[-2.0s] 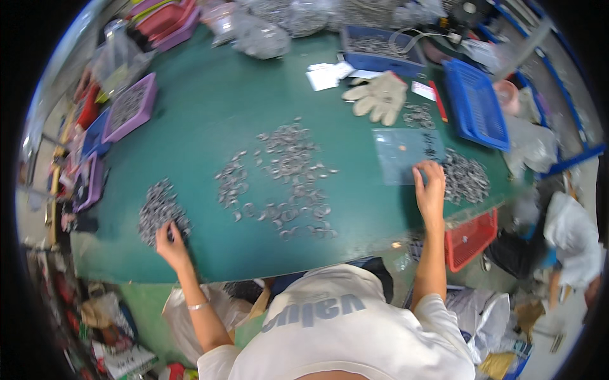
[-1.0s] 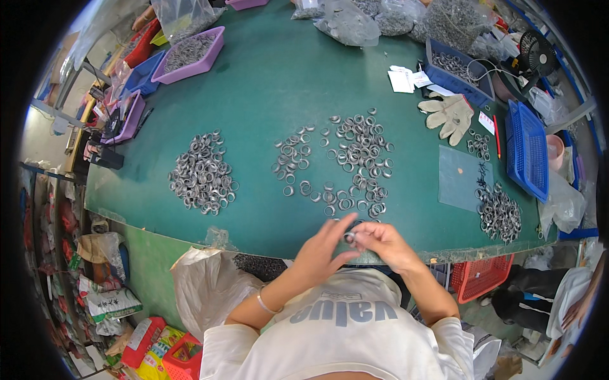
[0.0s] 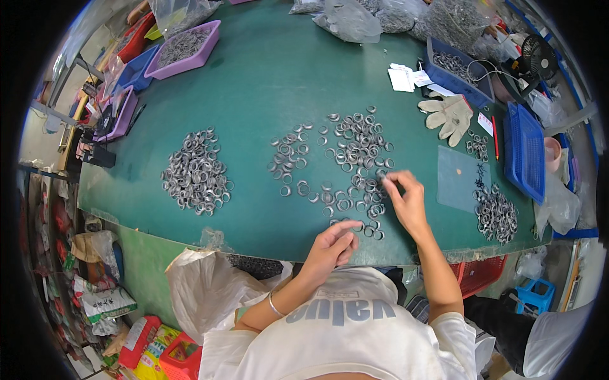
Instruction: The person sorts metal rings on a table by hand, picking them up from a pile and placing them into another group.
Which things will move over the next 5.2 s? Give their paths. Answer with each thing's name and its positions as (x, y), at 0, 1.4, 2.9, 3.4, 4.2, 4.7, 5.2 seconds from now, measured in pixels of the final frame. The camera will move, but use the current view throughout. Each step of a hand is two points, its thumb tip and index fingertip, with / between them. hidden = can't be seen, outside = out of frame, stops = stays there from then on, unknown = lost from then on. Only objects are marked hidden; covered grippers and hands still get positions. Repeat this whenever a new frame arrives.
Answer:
handful of metal rings: hidden (352, 234) (350, 251) (342, 249) (350, 245) (339, 251) (342, 250)
cluster of metal rings: (361, 152) (361, 152) (361, 152) (361, 152) (361, 152) (356, 168) (378, 188)
right hand: (383, 185)/(384, 183) (366, 216)/(367, 214) (388, 194)/(386, 188) (390, 197)/(389, 191) (362, 226)/(359, 223) (352, 184)/(351, 158) (380, 203)/(380, 198)

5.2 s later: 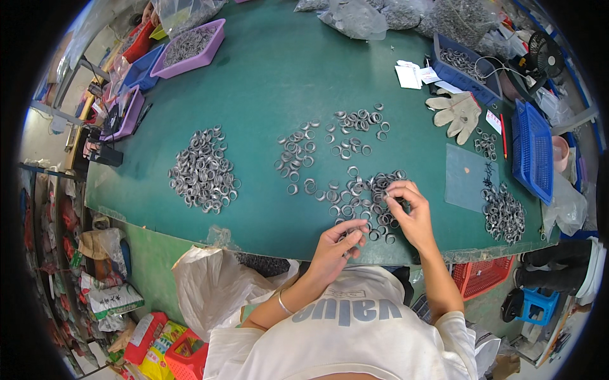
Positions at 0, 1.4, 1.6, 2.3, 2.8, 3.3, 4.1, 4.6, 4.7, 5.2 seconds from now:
handful of metal rings: (348, 249) (352, 245) (350, 251) (354, 242) (352, 235) (353, 238) (355, 243) stops
left hand: (354, 228)/(364, 222) (360, 229)/(369, 225) (362, 228)/(368, 222) (354, 218)/(371, 224) (370, 242)/(370, 222) (367, 247)/(374, 221) (369, 250)/(377, 224) (369, 251)/(374, 223) stops
right hand: (388, 202)/(388, 196) (395, 178)/(392, 170) (397, 179)/(396, 175) (369, 236)/(368, 232) (388, 192)/(390, 181) (387, 192)/(389, 186) (387, 192)/(389, 185) (377, 237)/(371, 226) (376, 239)/(370, 227) (374, 244)/(369, 235)

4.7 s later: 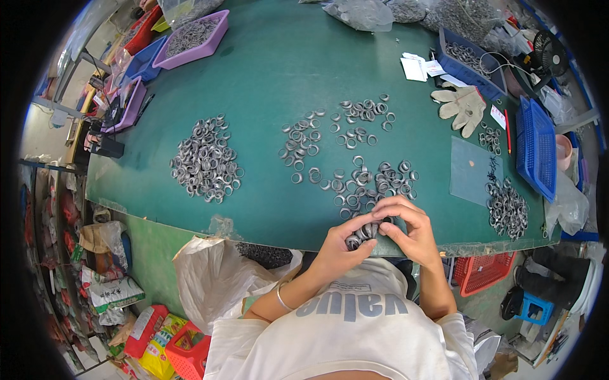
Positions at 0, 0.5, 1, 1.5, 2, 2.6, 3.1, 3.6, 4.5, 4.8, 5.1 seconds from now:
handful of metal rings: (362, 235) (362, 236) (236, 172) hidden hidden hidden hidden hidden hidden hidden hidden
handful of metal rings: hidden hidden hidden hidden (341, 233) hidden hidden (333, 229) (328, 227) (327, 221) (327, 231)
small cluster of metal rings: (365, 113) (365, 113) (365, 113) (365, 113) (365, 113) (365, 113) (365, 113) (365, 113) (365, 113) (364, 119) (361, 157)
left hand: (374, 242)/(378, 213) (372, 243)/(376, 215) (241, 176)/(238, 160) (273, 190)/(274, 170) (344, 217)/(355, 210) (354, 225)/(364, 216) (345, 223)/(356, 225) (346, 224)/(352, 210) (328, 219)/(338, 208) (330, 218)/(338, 206) (324, 217)/(336, 211)
right hand: (381, 229)/(376, 217) (379, 234)/(375, 224) (393, 184)/(394, 175) (398, 195)/(395, 196) (392, 170)/(389, 163) (384, 166)/(383, 157) (368, 195)/(368, 195) (373, 204)/(373, 200) (359, 187)/(355, 175) (355, 128)/(362, 103) (354, 173)/(350, 163)

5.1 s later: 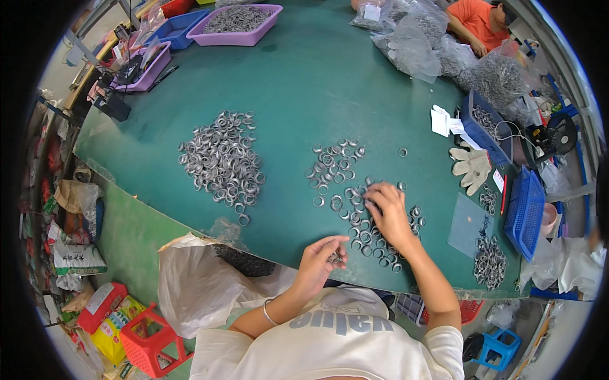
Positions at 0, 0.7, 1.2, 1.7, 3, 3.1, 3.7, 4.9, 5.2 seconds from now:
handful of metal rings: (335, 257) (353, 274) (344, 272) (352, 253) (365, 273) (366, 273) (365, 271) (358, 274) (357, 277)
left hand: (336, 244)/(347, 241) (356, 257)/(367, 254) (351, 259)/(358, 250) (361, 254)/(366, 245) (367, 259)/(377, 254) (368, 260)/(377, 255) (372, 268)/(379, 259) (366, 262)/(373, 261) (367, 263)/(374, 260)
right hand: (369, 208)/(368, 198) (363, 269)/(364, 263) (389, 211)/(392, 207) (374, 252)/(368, 251) (380, 272)/(385, 266) (382, 272)/(387, 266) (393, 266)/(398, 263) (398, 250)/(403, 247) (397, 254)/(400, 252)

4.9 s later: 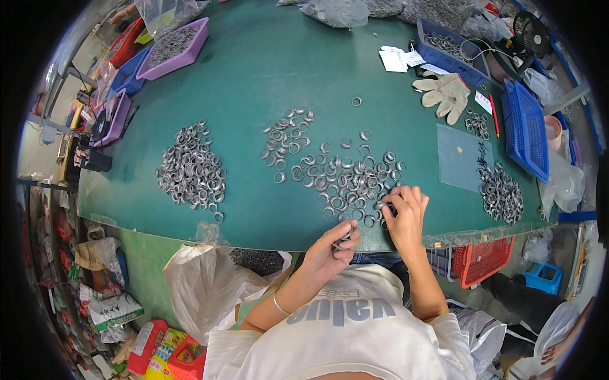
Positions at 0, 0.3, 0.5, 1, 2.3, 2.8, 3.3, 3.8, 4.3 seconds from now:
handful of metal rings: (341, 241) (341, 244) (345, 243) (325, 231) hidden hidden hidden hidden hidden
metal ring: (384, 204) (380, 206) (369, 222) hidden hidden hidden hidden hidden hidden
left hand: (345, 226)/(353, 223) (347, 227)/(355, 222) (350, 226)/(358, 221) (324, 217)/(324, 209) (251, 199)/(246, 179) (336, 241)/(348, 234) (353, 239)/(366, 231) (353, 244)/(363, 233) (347, 238)/(358, 232)
right hand: (383, 205)/(387, 200) (382, 209)/(384, 206) (371, 223)/(373, 219) (394, 217)/(392, 204) (385, 213)/(385, 210) (383, 229)/(387, 217) (363, 249)/(365, 240) (384, 217)/(389, 209) (378, 211)/(382, 204)

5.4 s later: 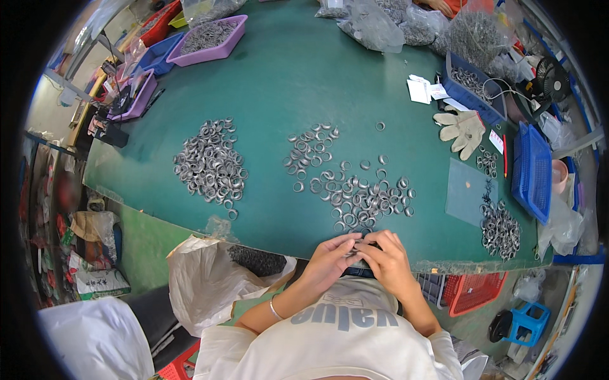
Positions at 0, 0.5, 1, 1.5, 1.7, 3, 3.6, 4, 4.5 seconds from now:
handful of metal rings: (352, 251) (297, 218) (290, 238) (292, 237) (292, 226) (375, 237) (375, 240) (368, 243) (366, 239)
left hand: (349, 242)/(358, 236) (303, 213)/(307, 206) (290, 232)/(294, 224) (291, 230)/(296, 223) (298, 221)/(299, 213) (373, 228)/(383, 223) (373, 225)/(386, 224) (372, 231)/(379, 231) (375, 229)/(380, 220)
right hand: (365, 253)/(364, 246) (400, 281)/(396, 280) (387, 293)/(384, 295) (392, 292)/(389, 294) (400, 285)/(399, 287) (398, 212)/(397, 199) (398, 226)/(393, 228) (398, 215)/(399, 210) (401, 217)/(398, 217)

